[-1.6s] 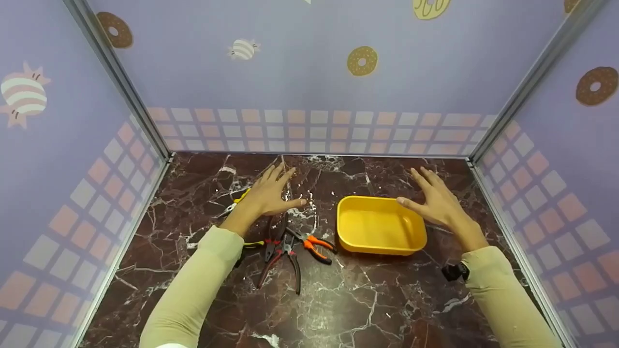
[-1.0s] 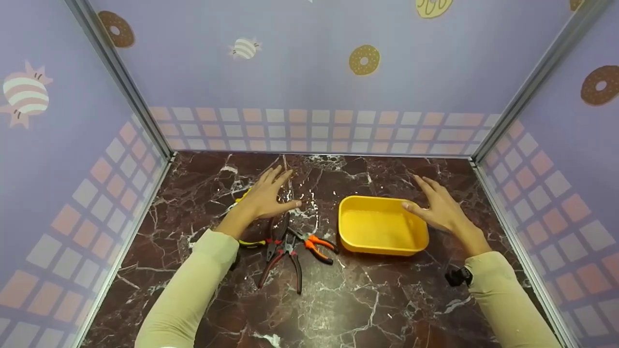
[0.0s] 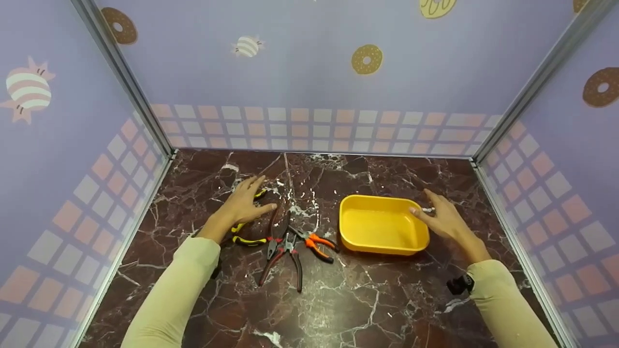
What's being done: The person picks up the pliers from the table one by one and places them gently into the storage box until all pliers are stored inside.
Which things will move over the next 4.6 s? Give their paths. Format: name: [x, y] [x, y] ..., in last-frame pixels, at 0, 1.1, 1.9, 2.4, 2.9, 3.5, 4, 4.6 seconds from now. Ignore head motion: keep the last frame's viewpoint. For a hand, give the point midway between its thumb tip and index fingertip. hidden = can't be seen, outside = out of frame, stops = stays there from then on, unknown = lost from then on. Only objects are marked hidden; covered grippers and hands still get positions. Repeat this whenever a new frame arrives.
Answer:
left hand: [268, 186] [248, 191] [246, 193] [244, 193] [242, 194] [241, 195] [240, 191] [254, 187]
right hand: [415, 195] [419, 204] [418, 209] stops

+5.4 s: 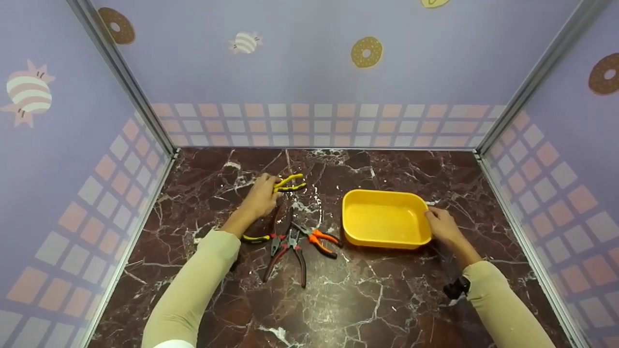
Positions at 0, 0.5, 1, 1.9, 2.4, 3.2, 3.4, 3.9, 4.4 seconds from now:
yellow and black combination pliers: [284, 185] [293, 188] [299, 189] [319, 192] [330, 196] [347, 199] [350, 199] [358, 200] [369, 203]
left hand: [279, 183] [288, 185] [294, 186] [313, 189] [325, 193] [342, 195] [344, 195] [352, 196] [361, 199]

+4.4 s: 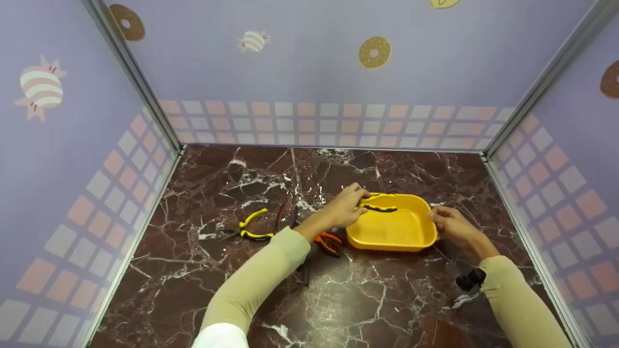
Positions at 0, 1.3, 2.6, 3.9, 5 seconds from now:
yellow and black combination pliers: [373, 203] [387, 214] [386, 226] [384, 234] [384, 234]
left hand: [366, 199] [380, 211] [378, 222] [375, 228] [374, 230]

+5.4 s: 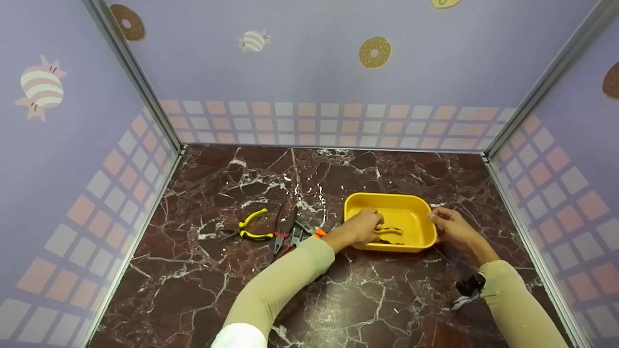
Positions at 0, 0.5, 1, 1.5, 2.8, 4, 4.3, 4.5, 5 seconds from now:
left hand: [377, 227] [378, 219] [370, 215] [354, 208] [312, 198] [283, 199] [272, 203] [266, 204] [255, 206]

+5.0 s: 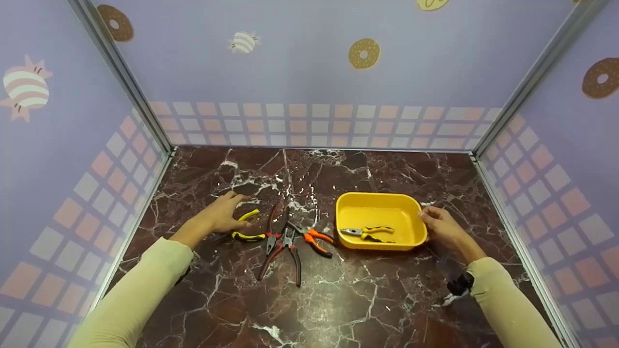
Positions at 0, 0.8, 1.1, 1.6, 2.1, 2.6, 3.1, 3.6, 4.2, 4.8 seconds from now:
left hand: [247, 207] [239, 211] [240, 216] [242, 222] [241, 224] [247, 224] [247, 225] [247, 224] [244, 225] [246, 217]

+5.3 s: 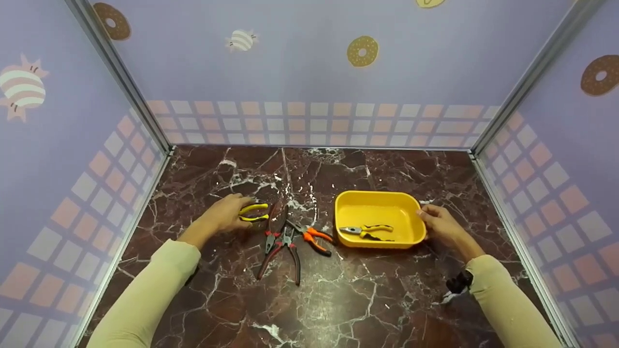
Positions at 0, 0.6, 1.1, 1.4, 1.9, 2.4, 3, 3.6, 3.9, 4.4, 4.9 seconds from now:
yellow-handled needle-nose pliers: [249, 214] [251, 208] [256, 202] [257, 200] [261, 197] [267, 195] [273, 192] [279, 191] [282, 190] [288, 188] [292, 190]
left hand: [251, 210] [255, 203] [259, 199] [261, 197] [265, 193] [271, 192] [278, 189] [283, 188] [286, 188] [291, 187] [297, 186]

